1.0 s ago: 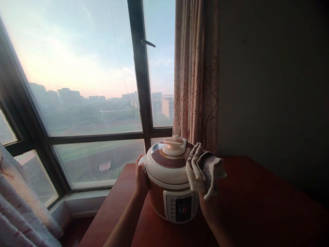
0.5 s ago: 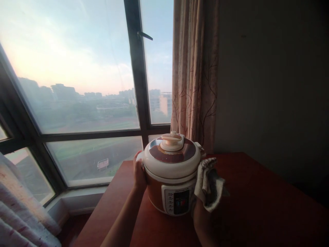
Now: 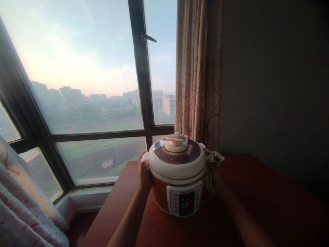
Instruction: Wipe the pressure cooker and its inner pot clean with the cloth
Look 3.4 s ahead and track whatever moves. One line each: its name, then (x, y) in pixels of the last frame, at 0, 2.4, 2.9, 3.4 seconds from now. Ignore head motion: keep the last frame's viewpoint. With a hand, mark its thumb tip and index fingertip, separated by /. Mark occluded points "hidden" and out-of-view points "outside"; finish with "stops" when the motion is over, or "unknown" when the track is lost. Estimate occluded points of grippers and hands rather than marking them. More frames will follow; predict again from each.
beige cleaning cloth: (213, 167) (187, 197) (191, 191) (196, 186)
right hand: (204, 162)/(200, 163) (188, 199)/(183, 187) unknown

